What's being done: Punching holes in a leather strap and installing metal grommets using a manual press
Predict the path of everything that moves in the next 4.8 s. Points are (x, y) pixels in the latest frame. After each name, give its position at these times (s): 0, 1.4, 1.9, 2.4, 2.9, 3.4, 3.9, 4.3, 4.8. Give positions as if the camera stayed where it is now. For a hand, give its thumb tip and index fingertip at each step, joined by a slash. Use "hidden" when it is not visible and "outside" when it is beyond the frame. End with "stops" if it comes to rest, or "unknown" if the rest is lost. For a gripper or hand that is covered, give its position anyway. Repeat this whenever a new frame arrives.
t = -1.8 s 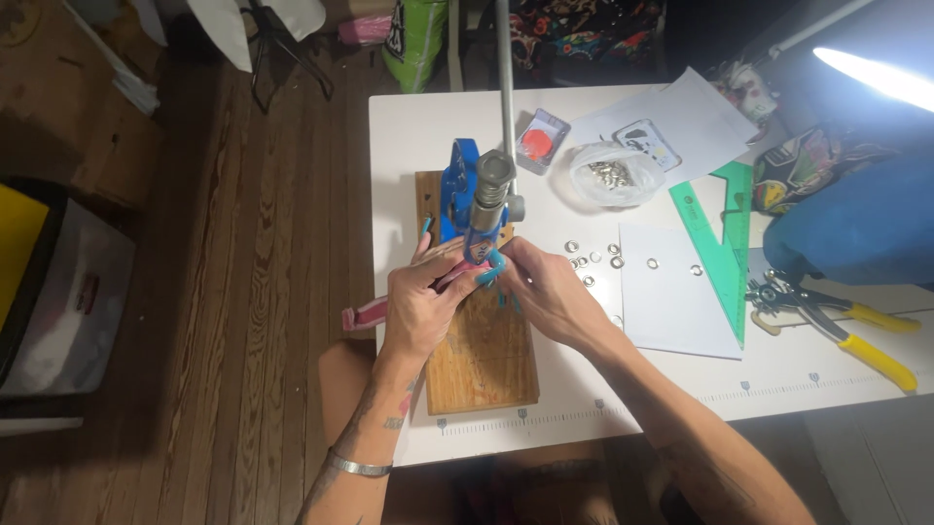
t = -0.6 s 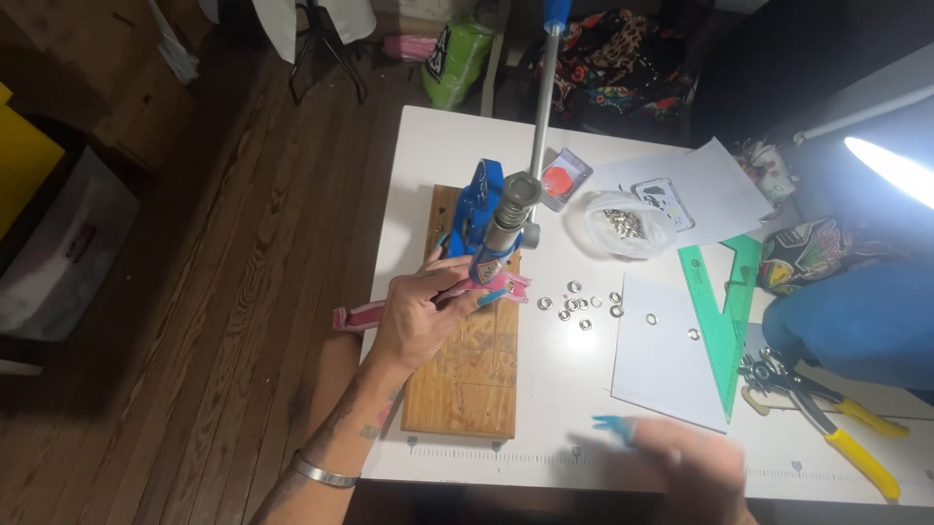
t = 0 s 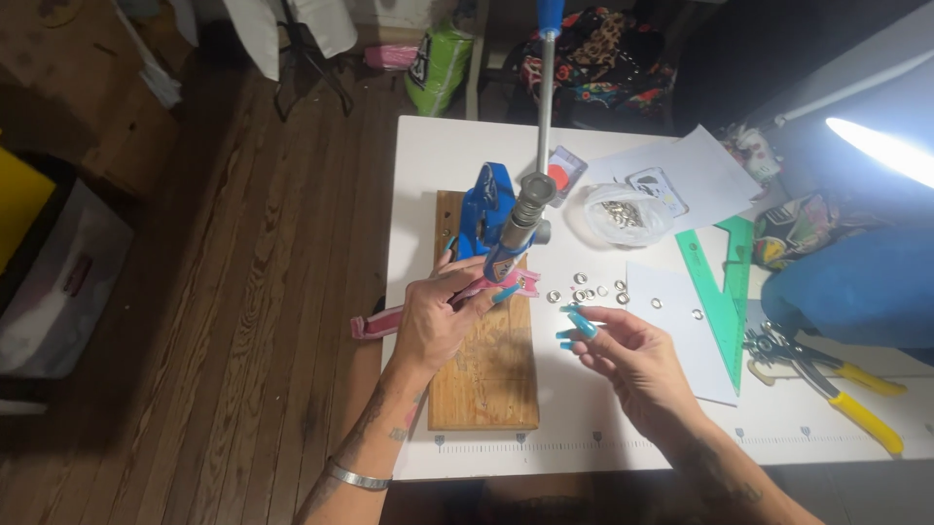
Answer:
silver metal grommet ring: (578, 330) (584, 338) (585, 336) (577, 331) (589, 344) (584, 347) (585, 350) (521, 285) (583, 297)
right hand: (587, 331)/(579, 315) (594, 337)/(589, 324) (592, 334)/(582, 324) (586, 342)/(575, 320) (590, 342)/(590, 336) (580, 352)/(577, 339) (578, 366)/(578, 339) (522, 305)/(529, 278) (586, 295)/(582, 281)

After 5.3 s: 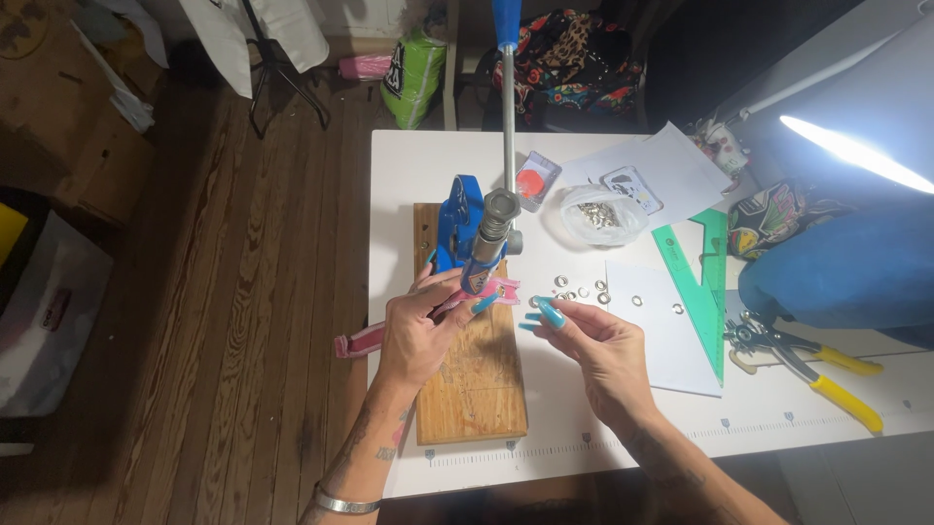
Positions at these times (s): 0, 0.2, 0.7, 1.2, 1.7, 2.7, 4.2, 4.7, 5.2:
pink leather strap: (433, 314) (435, 313) (436, 313) (433, 314) (430, 313) (447, 296) (445, 298) (439, 298) (434, 307)
silver metal grommet ring: (547, 314) (551, 319) (546, 313) (482, 296) hidden hidden hidden hidden hidden
left hand: (479, 302)/(476, 281) (478, 302)/(477, 284) (480, 301)/(477, 282) (486, 298)/(480, 283) (486, 298)/(471, 287) (432, 297)/(444, 291) (429, 298)/(440, 295) (425, 304)/(436, 298) outside
right hand: (549, 316)/(551, 300) (554, 320)/(552, 308) (542, 320)/(551, 300) (464, 307)/(470, 280) (452, 302)/(455, 285) (448, 292)/(451, 274) (451, 299)/(458, 276) (448, 301)/(457, 290) (466, 307)/(465, 299)

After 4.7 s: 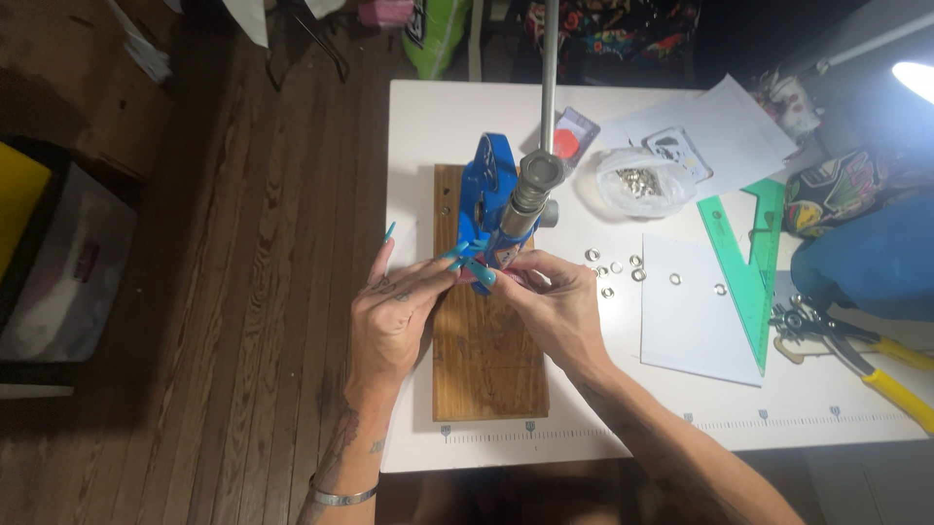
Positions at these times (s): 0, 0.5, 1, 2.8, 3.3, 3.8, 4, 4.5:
pink leather strap: (464, 274) (458, 286) (474, 279) (453, 280) (453, 280) (453, 280) (453, 280) (482, 293)
press lever with blue grip: (550, 50) (550, 50) (666, 41) hidden hidden (557, 372) (548, 334) (579, 40)
left hand: (448, 281)/(461, 275) outside unknown
right hand: (473, 278)/(484, 266) (494, 288)/(493, 277) (503, 286)/(501, 273) (477, 127)/(453, 168) (486, 120)/(481, 178) (477, 159)/(494, 173) (486, 151)/(493, 172) (561, 263)/(553, 283)

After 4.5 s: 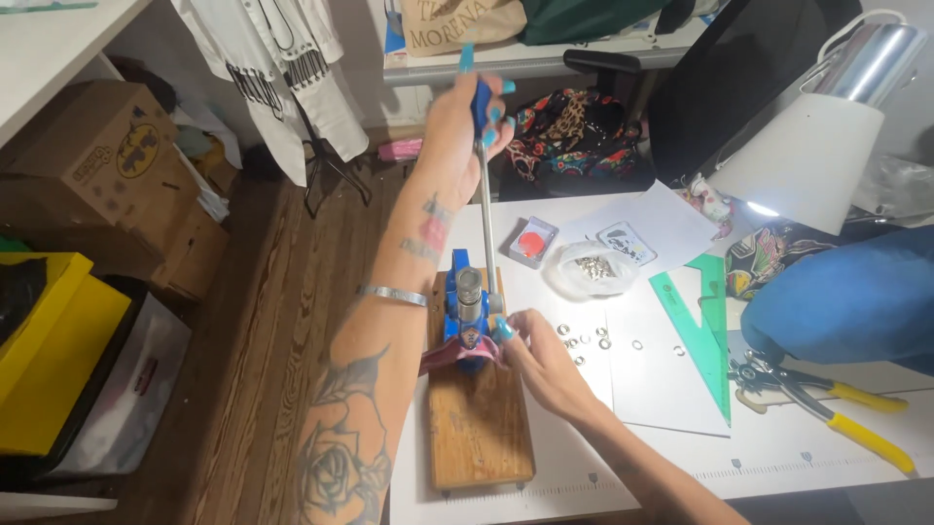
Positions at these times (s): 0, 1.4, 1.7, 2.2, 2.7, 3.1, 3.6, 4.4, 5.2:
pink leather strap: (450, 353) (500, 434) (515, 421) (510, 442) (512, 423) (531, 439) (536, 437) (514, 434) (501, 426)
silver metal grommet ring: hidden hidden (524, 420) (527, 426) (517, 412) (526, 419) (536, 429) hidden (549, 413)
left hand: (483, 79)/(501, 93) (539, 432)/(546, 429) (509, 397)/(539, 421) (522, 412)/(539, 426) (505, 403)/(520, 419) (520, 410)/(524, 445) (519, 406)/(521, 450) (537, 420)/(543, 441) (449, 425)/(429, 442)
right hand: (501, 324)/(505, 342) (568, 420)/(568, 411) (559, 411)/(561, 399) (556, 408)/(557, 390) (564, 379)/(578, 372) (534, 406)/(534, 429) (556, 385)/(548, 425) (575, 378)/(560, 395) (592, 359)/(609, 339)

